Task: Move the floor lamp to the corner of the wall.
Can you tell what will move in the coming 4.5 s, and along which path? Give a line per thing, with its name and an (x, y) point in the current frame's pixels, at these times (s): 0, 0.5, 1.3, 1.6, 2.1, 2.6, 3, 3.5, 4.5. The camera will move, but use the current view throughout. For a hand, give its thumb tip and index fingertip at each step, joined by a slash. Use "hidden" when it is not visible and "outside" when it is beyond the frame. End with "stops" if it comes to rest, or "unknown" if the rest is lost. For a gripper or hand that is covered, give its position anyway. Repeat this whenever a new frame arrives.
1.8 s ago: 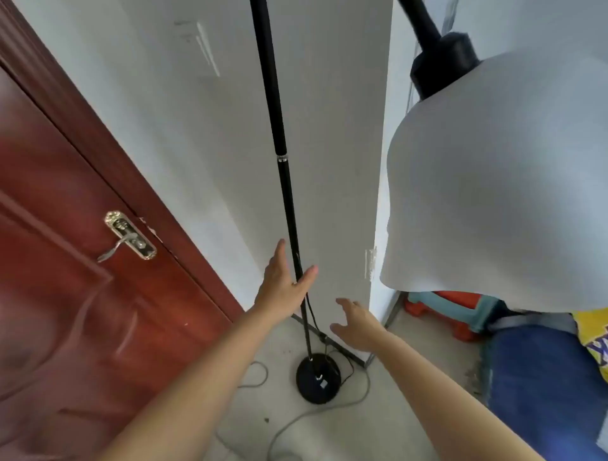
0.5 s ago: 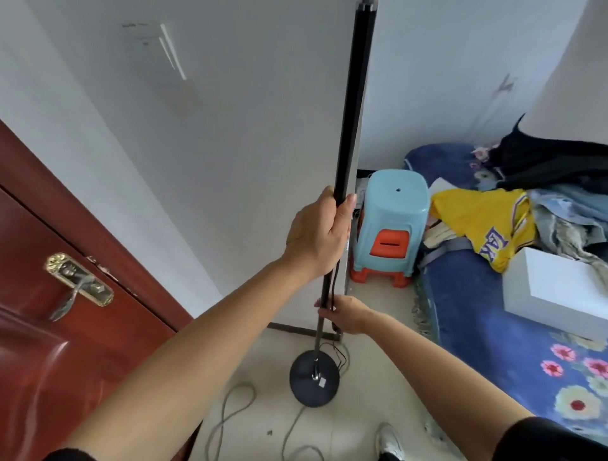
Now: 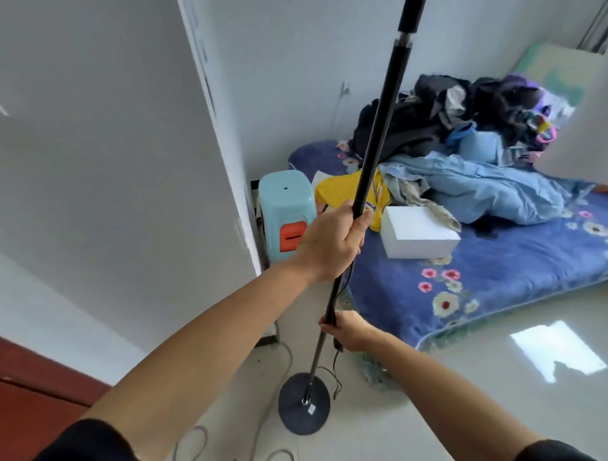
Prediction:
black floor lamp with white shade: (362, 195) outside outside outside outside outside outside outside outside
black power cord with switch and plug: (338, 344) (574, 459) outside outside outside outside outside outside outside
left hand: (367, 210)/(359, 231) outside outside outside outside outside outside outside outside
right hand: (322, 327)/(322, 327) (534, 403)/(529, 407) outside outside outside outside outside outside outside

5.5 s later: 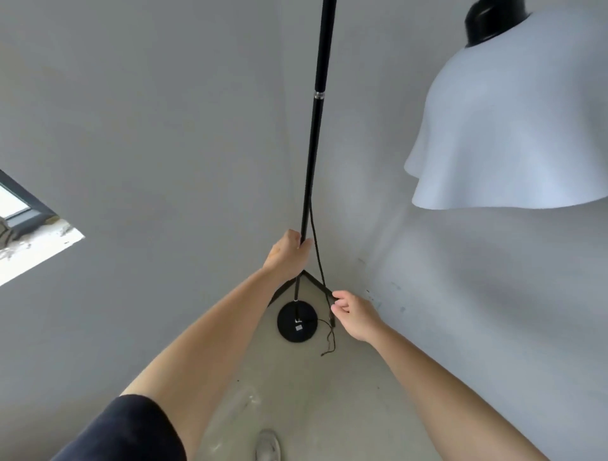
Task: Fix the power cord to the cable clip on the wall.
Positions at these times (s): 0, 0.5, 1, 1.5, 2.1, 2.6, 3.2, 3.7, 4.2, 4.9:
black floor lamp with white shade: (307, 204) (299, 187) (294, 200) (302, 266) stops
black power cord with switch and plug: (332, 318) (299, 282) (287, 275) (339, 321) (347, 315) (352, 313) (363, 283) (366, 276) (362, 262) (364, 261)
left hand: (308, 238)/(301, 239) (296, 201)/(297, 205) (288, 225)/(278, 238) (327, 253)/(327, 265) (343, 272)/(342, 278) (342, 272)/(346, 272) (358, 264)/(359, 268) (356, 262)/(357, 261) (356, 259)/(359, 262) (356, 261)/(356, 257)
right hand: (334, 306)/(334, 293) (320, 283)/(325, 271) (278, 276)/(281, 290) (331, 319)/(329, 332) (344, 322)/(340, 331) (352, 316)/(348, 326) (367, 292)/(362, 293) (368, 284)/(369, 281) (366, 268)/(370, 270) (365, 269)/(365, 265)

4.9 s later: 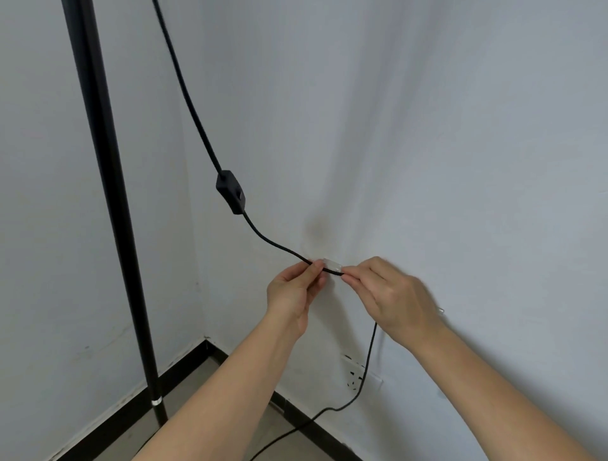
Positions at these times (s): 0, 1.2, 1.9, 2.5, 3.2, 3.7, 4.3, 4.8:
black power cord with switch and plug: (337, 274) (345, 277) (390, 339) (422, 340) (433, 321) (437, 313) (434, 313) (428, 314)
left hand: (323, 267)/(319, 265) (320, 264)/(319, 264) (352, 295)/(365, 304) (427, 306)/(421, 307) (417, 318)/(419, 317) (420, 303)/(415, 305) (421, 303)/(414, 309) (426, 305)/(419, 321)
right hand: (350, 275)/(348, 267) (352, 285)/(354, 286) (397, 355)/(394, 364) (430, 353)/(424, 363) (458, 325)/(459, 338) (463, 326)/(461, 339) (451, 370)/(448, 362) (461, 417)/(456, 406)

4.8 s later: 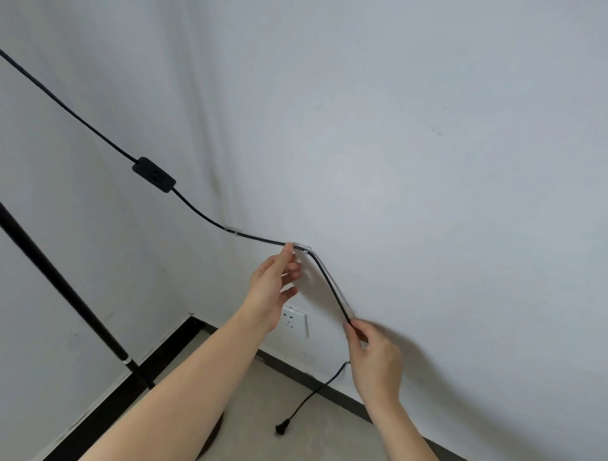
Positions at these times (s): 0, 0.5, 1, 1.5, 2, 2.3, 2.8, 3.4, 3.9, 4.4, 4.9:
black power cord with switch and plug: (310, 252) (310, 249) (319, 240) (320, 239) (319, 239) (319, 241) (320, 240) (319, 240) (318, 242) (318, 244) (320, 236)
left hand: (293, 244)/(297, 259) (292, 243)/(287, 253) (308, 310)/(316, 305) (336, 317)/(339, 315) (339, 314)/(337, 310) (342, 314)/(337, 313) (335, 309)/(337, 304) (331, 310)/(338, 306) (332, 299)/(334, 299) (334, 301)/(338, 302) (320, 330)/(327, 323)
right hand: (349, 326)/(349, 320) (326, 323)/(326, 323) (335, 338)/(336, 336) (366, 340)/(365, 343) (361, 339)/(360, 343) (361, 338)/(365, 335) (365, 335)/(370, 330) (347, 334)/(344, 325) (351, 331)/(347, 322) (357, 333)/(360, 332) (342, 334)/(342, 334)

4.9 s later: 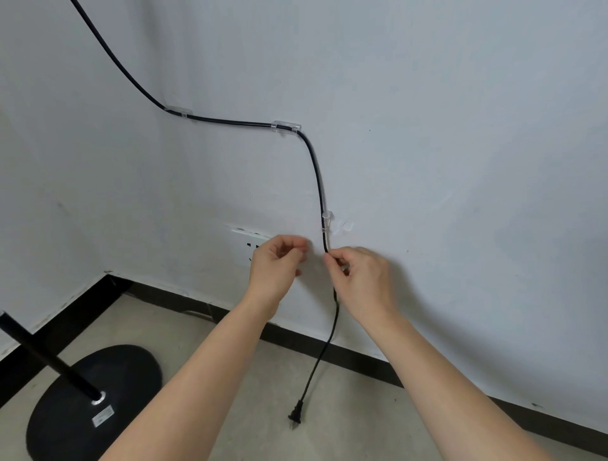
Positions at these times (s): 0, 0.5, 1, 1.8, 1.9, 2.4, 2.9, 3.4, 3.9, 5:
black power cord with switch and plug: (301, 133) (305, 135) (312, 134) (317, 134) (318, 134) (322, 127) (316, 133) (321, 121) (318, 133) (321, 129)
left hand: (298, 254)/(308, 244) (268, 302)/(278, 318) (223, 290)/(222, 286) (182, 288)/(182, 286) (183, 296)/(165, 279) (203, 287)/(202, 288) (210, 286)/(201, 286) (221, 293)/(218, 290) (234, 332)/(227, 326) (258, 308)/(245, 294)
right hand: (327, 255)/(325, 257) (307, 246)/(303, 246) (309, 245)/(304, 247) (310, 298)/(306, 304) (311, 294)/(306, 297) (285, 293)/(280, 300) (317, 249)/(326, 248) (327, 193)/(328, 192) (319, 212)/(320, 205) (324, 226)/(325, 212)

